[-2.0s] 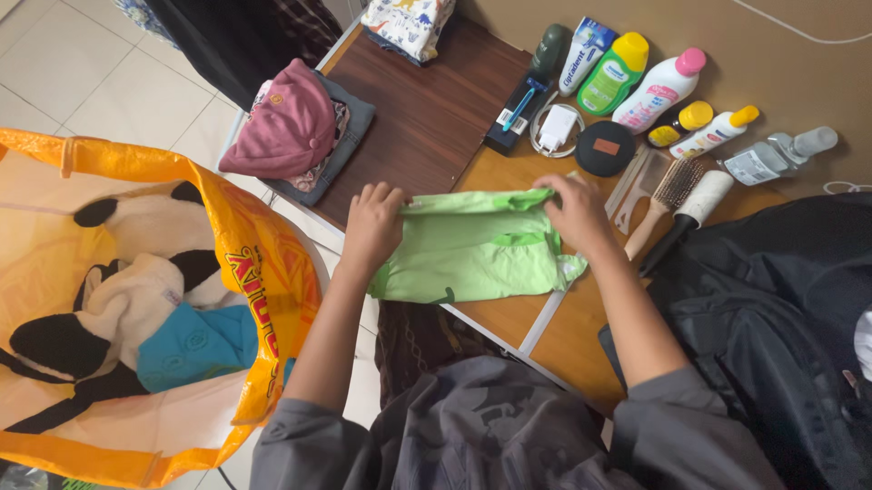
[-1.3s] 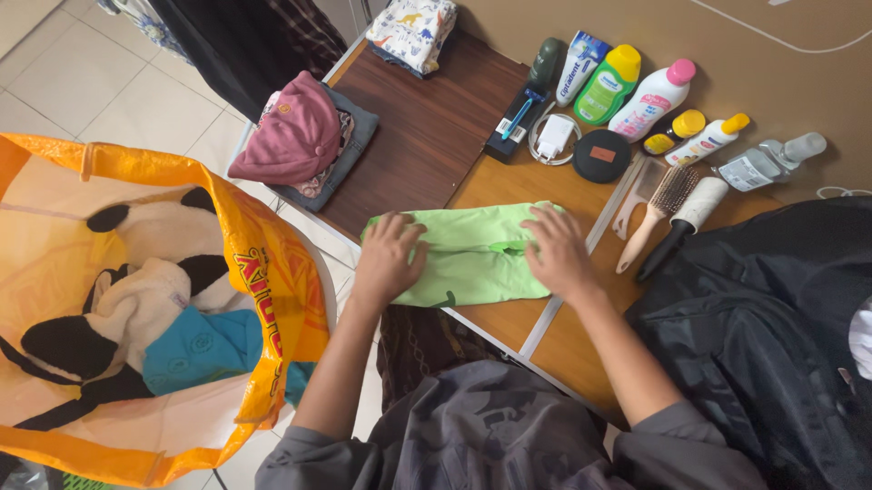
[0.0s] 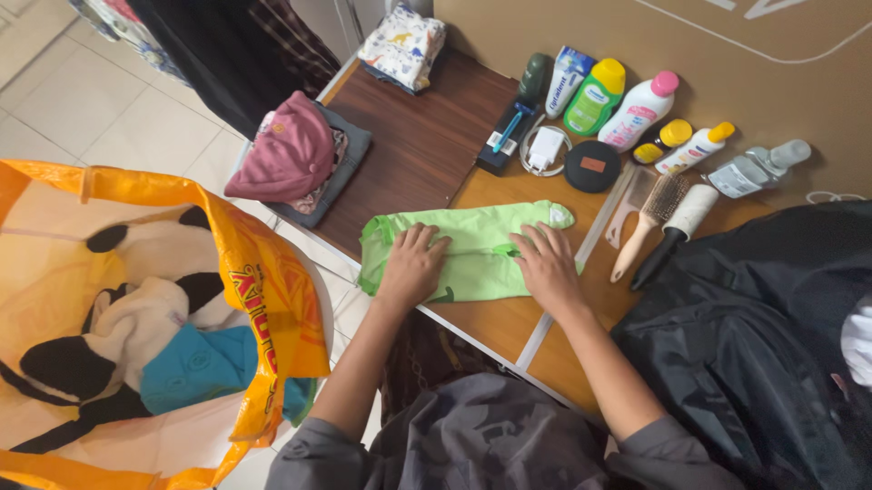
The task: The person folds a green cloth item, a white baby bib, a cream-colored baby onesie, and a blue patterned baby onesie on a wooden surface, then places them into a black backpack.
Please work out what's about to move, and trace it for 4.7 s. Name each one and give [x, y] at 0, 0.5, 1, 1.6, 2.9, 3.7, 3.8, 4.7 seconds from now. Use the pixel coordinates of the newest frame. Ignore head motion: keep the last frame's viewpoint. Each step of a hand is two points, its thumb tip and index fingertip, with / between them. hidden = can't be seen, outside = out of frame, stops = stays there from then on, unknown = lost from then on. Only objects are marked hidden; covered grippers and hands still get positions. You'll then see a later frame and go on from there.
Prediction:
left hand: [441, 257]/[448, 239] [428, 259]/[424, 253] [442, 268]/[435, 231] [418, 255]/[421, 232] [418, 244]/[419, 237] [402, 212]/[393, 200] [403, 225]/[392, 216] [439, 252]/[426, 214]
right hand: [517, 259]/[515, 238] [540, 257]/[530, 243] [519, 276]/[521, 241] [582, 252]/[574, 243] [547, 255]/[553, 251] [542, 222]/[540, 215] [548, 227]/[549, 220] [492, 275]/[522, 222]

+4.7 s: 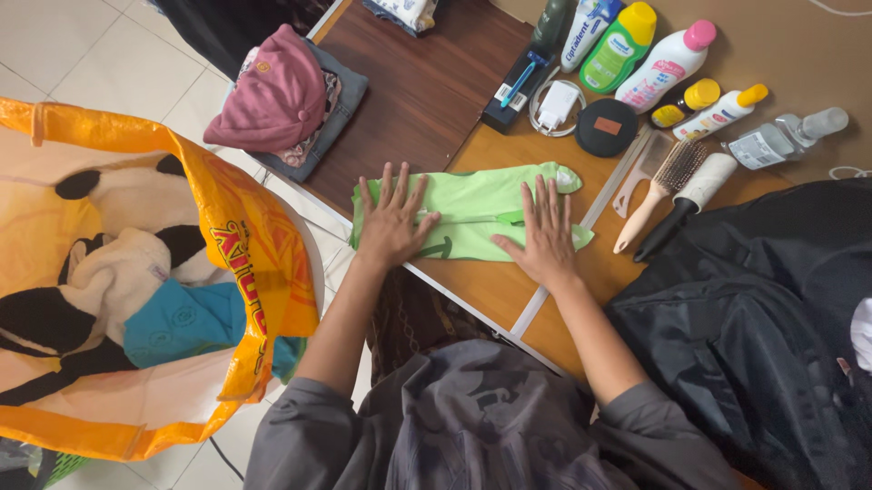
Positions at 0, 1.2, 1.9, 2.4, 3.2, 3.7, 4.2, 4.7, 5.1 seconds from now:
green baby garment with eye print: [470, 214] [485, 217] [485, 219] [480, 218] [486, 213] [495, 219] [512, 219] stops
left hand: [439, 212]/[426, 170] [439, 204]/[436, 175] [433, 201]/[435, 171] [432, 202]/[433, 171] [393, 188]/[377, 179] [395, 176]/[381, 165] [467, 216]/[466, 179] [465, 221]/[468, 186] [456, 223]/[457, 185]
right hand: [493, 237]/[528, 183] [575, 213]/[582, 198] [566, 217]/[576, 208] [556, 231]/[567, 213] [423, 250]/[429, 195] [431, 220]/[431, 197] [469, 211]/[480, 184] [471, 226]/[472, 204] [472, 230]/[471, 205]

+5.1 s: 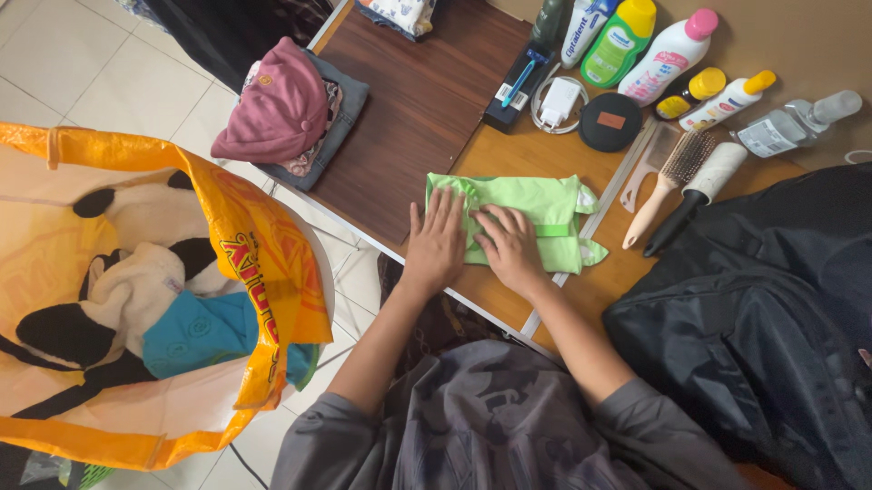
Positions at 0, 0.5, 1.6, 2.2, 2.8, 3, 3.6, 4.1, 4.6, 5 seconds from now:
green baby garment with eye print: [511, 220] [510, 219] [507, 216] [483, 205] [466, 204] stops
left hand: [459, 231]/[459, 193] [459, 237]/[464, 195] [442, 221]/[392, 174] [414, 206]/[402, 172] [491, 246]/[483, 235] [471, 223]/[464, 214] [479, 229]/[473, 230] [472, 220]/[469, 217] [470, 220]/[468, 217] [464, 211]/[461, 203]
right hand: [476, 237]/[474, 212] [475, 231]/[481, 212] [481, 239]/[472, 215] [452, 204]/[446, 198] [441, 214]/[444, 194] [444, 213]/[446, 194] stops

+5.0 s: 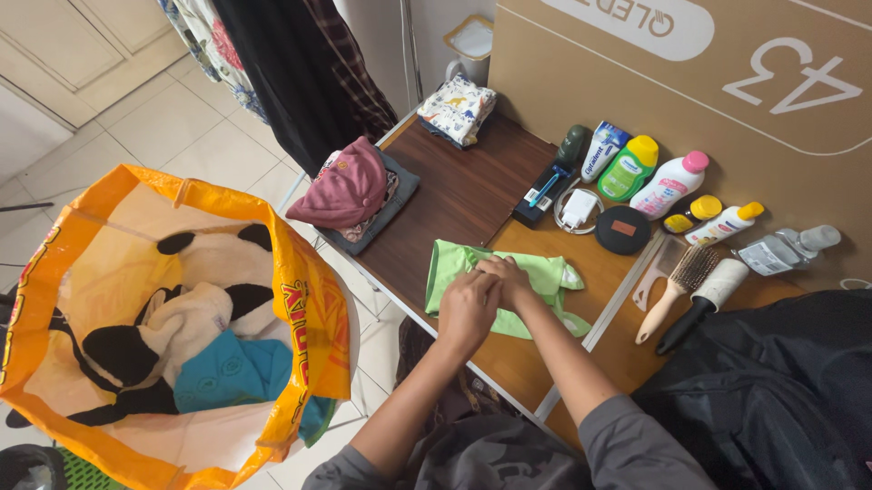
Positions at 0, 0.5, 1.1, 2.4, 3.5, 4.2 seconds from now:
green baby garment with eye print: [501, 286] [499, 288] [503, 290] [524, 291] [534, 311] [542, 311]
left hand: [497, 286]/[495, 279] [495, 283]/[492, 279] [458, 281]/[435, 265] [494, 292]/[490, 261] [509, 311]/[508, 311] [521, 286]/[503, 280]
right hand: [480, 289]/[480, 274] [476, 289]/[478, 275] [518, 304]/[520, 288] [496, 279]/[492, 266] [553, 326]/[547, 320] [569, 309]/[581, 311]

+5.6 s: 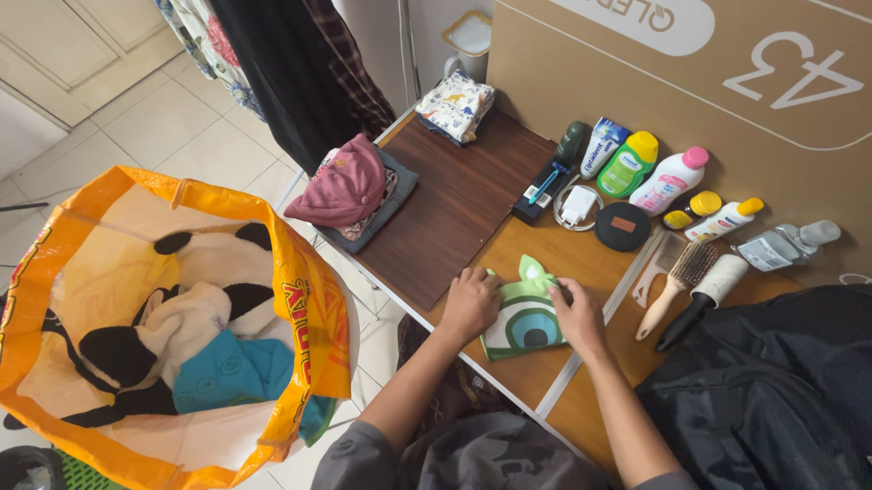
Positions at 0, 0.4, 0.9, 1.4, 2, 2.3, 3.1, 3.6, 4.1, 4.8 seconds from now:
green baby garment with eye print: [525, 314] [520, 310] [518, 304] [516, 302] [513, 316] [515, 318] [511, 315] [511, 302] [513, 320] [508, 338]
left hand: [501, 296]/[502, 281] [501, 286]/[493, 279] [526, 309]/[524, 281] [529, 314]/[517, 273] [518, 307]/[518, 276] [511, 307]/[495, 279] [495, 306]/[493, 287] [487, 289]/[489, 274] [488, 302]/[489, 288] [504, 318]/[508, 308]
right hand: [551, 288]/[557, 282] [551, 277]/[559, 274] [545, 275]/[554, 269] [523, 296]/[527, 272] [526, 295]/[530, 282] [528, 297]/[539, 278] [532, 305]/[542, 287] [529, 296]/[542, 292] [533, 300]/[529, 296] [518, 295]/[519, 282]

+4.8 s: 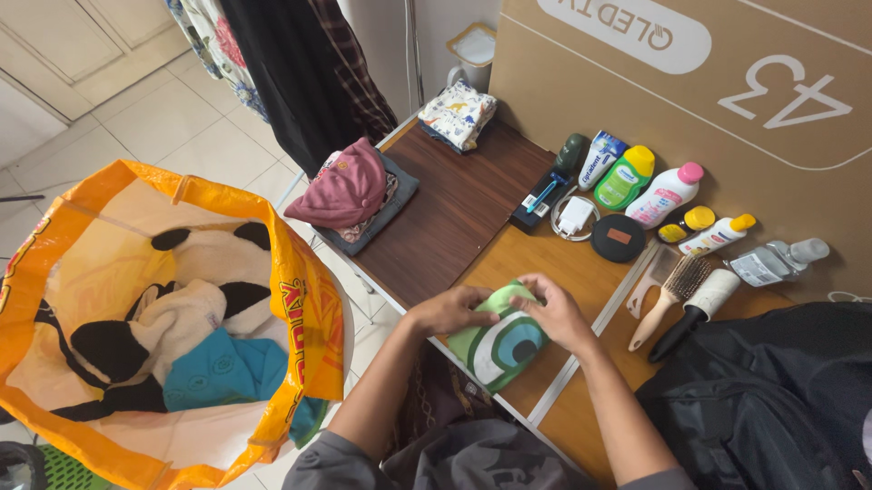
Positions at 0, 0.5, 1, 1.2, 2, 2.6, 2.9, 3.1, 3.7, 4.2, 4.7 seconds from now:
green baby garment with eye print: [501, 340] [486, 275] [465, 267] [460, 265] [452, 254] [455, 218] [443, 165] [442, 129] [458, 106] [460, 102] [457, 94]
left hand: [498, 320]/[502, 311] [468, 267]/[474, 258] [442, 261]/[448, 251] [438, 266]/[442, 251] [429, 260]/[434, 242] [433, 235]/[430, 211] [424, 178]/[420, 162] [417, 126]/[421, 110] [439, 83]/[442, 87] [446, 86]/[441, 67] [461, 97]/[454, 80]
right hand: [513, 298]/[514, 285] [518, 282]/[506, 267] [490, 270]/[484, 263] [487, 267]/[481, 260] [506, 247]/[483, 249] [497, 225]/[487, 217] [485, 183]/[484, 181] [494, 142]/[494, 140] [469, 120]/[479, 117] [466, 124]/[481, 114] [458, 133]/[467, 101]

